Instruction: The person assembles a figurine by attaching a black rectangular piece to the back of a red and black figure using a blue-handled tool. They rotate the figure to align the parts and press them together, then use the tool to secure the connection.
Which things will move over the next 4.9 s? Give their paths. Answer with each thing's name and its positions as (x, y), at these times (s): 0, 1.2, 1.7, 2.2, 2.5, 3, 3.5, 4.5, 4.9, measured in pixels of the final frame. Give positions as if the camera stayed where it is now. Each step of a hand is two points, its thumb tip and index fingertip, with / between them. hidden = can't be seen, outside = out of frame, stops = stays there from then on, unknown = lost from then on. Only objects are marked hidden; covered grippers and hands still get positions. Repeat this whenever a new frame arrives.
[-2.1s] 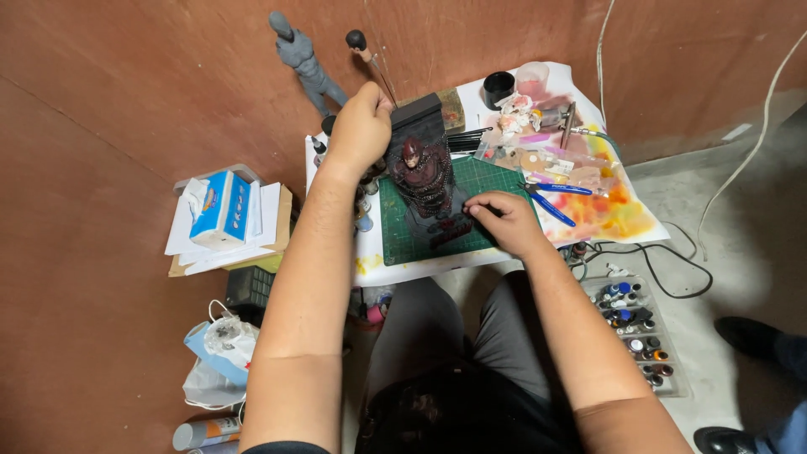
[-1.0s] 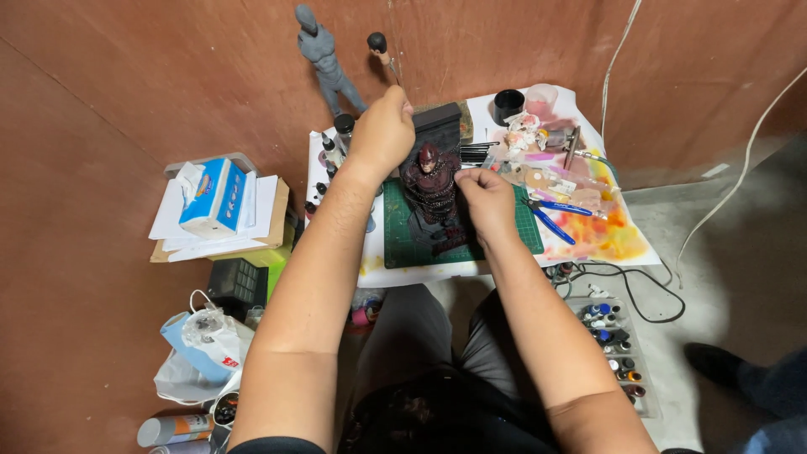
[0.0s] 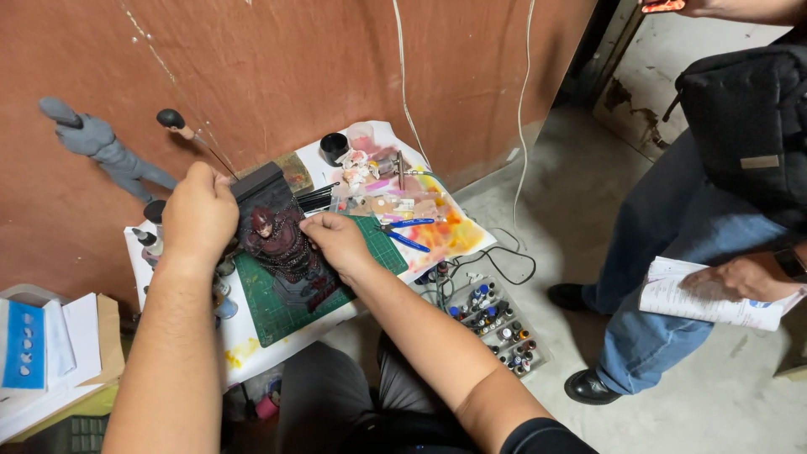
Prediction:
left hand: (222, 178)/(219, 189) (220, 182)/(228, 187) (221, 181)/(227, 185) (225, 181)/(224, 182) (223, 178)/(223, 181) (221, 175)/(219, 185) (227, 181)/(226, 189) (249, 215)/(254, 222) (253, 210)/(259, 216)
right hand: (305, 226)/(302, 227) (353, 249)/(350, 251) (353, 251)/(351, 253) (355, 247)/(352, 247) (324, 294)/(336, 253) (298, 311)/(318, 263) (341, 278)/(345, 233) (350, 241)/(326, 211) (347, 243)/(341, 236)

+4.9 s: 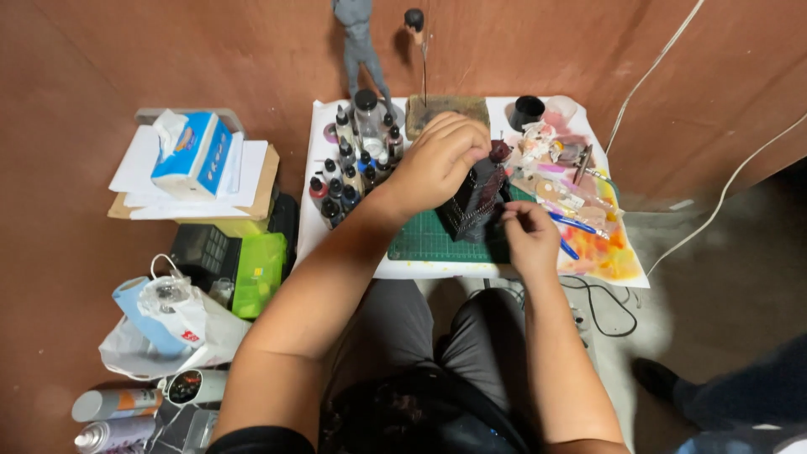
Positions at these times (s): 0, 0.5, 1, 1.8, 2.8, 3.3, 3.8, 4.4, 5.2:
left hand: (485, 147)/(481, 155) (496, 146)/(490, 151) (498, 145)/(497, 145) (493, 141)/(504, 134) (494, 141)/(498, 141) (496, 140)/(487, 144) (510, 150)/(504, 160) (422, 199)/(408, 167) (450, 230)/(457, 208)
right hand: (510, 216)/(508, 207) (492, 203)/(488, 202) (500, 194)/(495, 207) (501, 193)/(501, 200) (480, 201)/(487, 202) (492, 204)/(495, 204) (500, 162)/(510, 155) (506, 160)/(507, 160) (551, 156)/(558, 154)

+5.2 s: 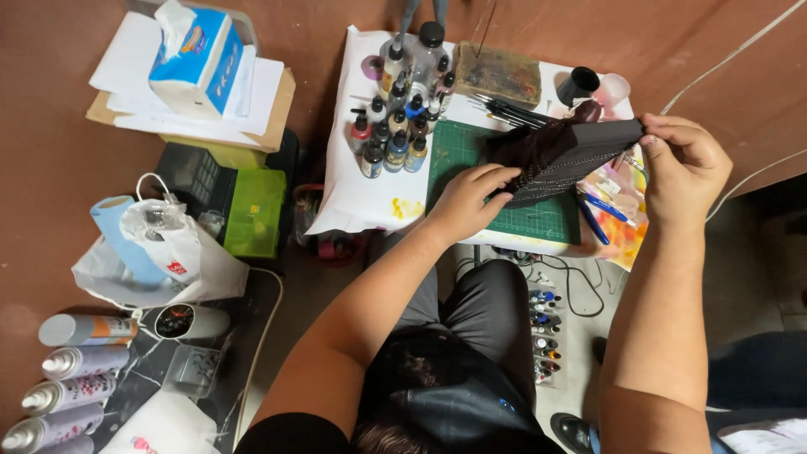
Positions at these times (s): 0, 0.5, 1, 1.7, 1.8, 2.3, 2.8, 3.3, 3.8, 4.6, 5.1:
left hand: (508, 193)/(519, 171) (505, 193)/(520, 169) (514, 196)/(507, 183) (506, 205)/(509, 181) (505, 202)/(512, 180) (498, 190)/(508, 182) (499, 186)/(506, 179) (498, 184)/(509, 173) (499, 189)/(510, 174) (503, 196)/(511, 179) (501, 192)/(510, 181)

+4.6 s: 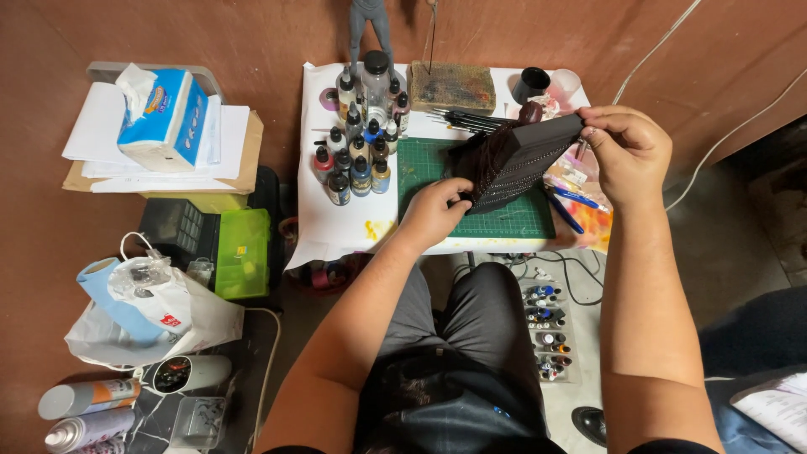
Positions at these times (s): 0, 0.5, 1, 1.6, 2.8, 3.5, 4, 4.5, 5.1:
dark red bust figurine with black back panel: (512, 156) (512, 157) (517, 157) (516, 155) (511, 154) (497, 155) (494, 153) (498, 155) (503, 157)
left hand: (467, 204)/(473, 186) (465, 200)/(472, 189) (471, 198)/(475, 186) (479, 203)/(474, 183) (473, 197)/(464, 179) (491, 206)/(479, 195) (487, 211)/(479, 195) (489, 210)/(479, 196) (481, 167)/(489, 154)
right hand: (583, 127)/(587, 126) (581, 126)/(590, 123) (587, 124)/(592, 122) (583, 127)/(587, 126) (613, 149)/(612, 151) (551, 177)/(550, 182) (539, 178)/(534, 179) (542, 175)/(542, 174) (534, 159)/(539, 165)

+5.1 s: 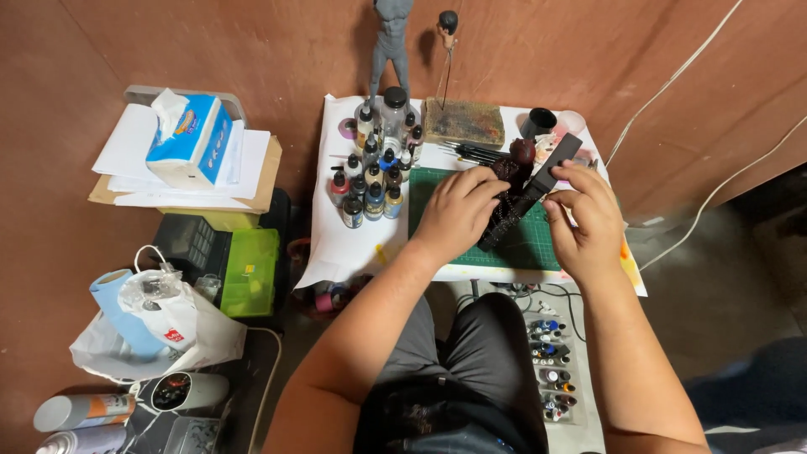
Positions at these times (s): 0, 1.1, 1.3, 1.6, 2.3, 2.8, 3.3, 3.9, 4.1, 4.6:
left hand: (495, 200)/(502, 188) (515, 189)/(514, 188) (518, 189)/(515, 188) (519, 190)/(515, 189) (511, 200)/(522, 187) (519, 199)/(523, 184) (519, 196)/(520, 191) (529, 196)/(525, 183) (533, 197)/(530, 182) (531, 195)/(531, 188)

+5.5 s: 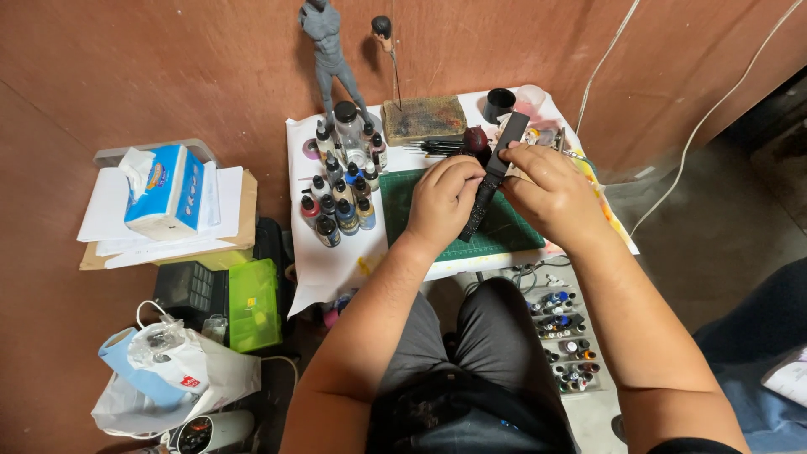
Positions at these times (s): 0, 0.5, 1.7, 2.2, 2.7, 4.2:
left hand: (478, 172)/(483, 172) (470, 166)/(476, 177) (465, 215)/(467, 210) (478, 223)/(466, 212) (498, 213)/(478, 206) (545, 254)/(543, 252)
right hand: (505, 181)/(509, 183) (501, 180)/(509, 180) (506, 179)/(511, 180) (506, 177)/(513, 179) (518, 168)/(524, 171) (552, 264)/(546, 257)

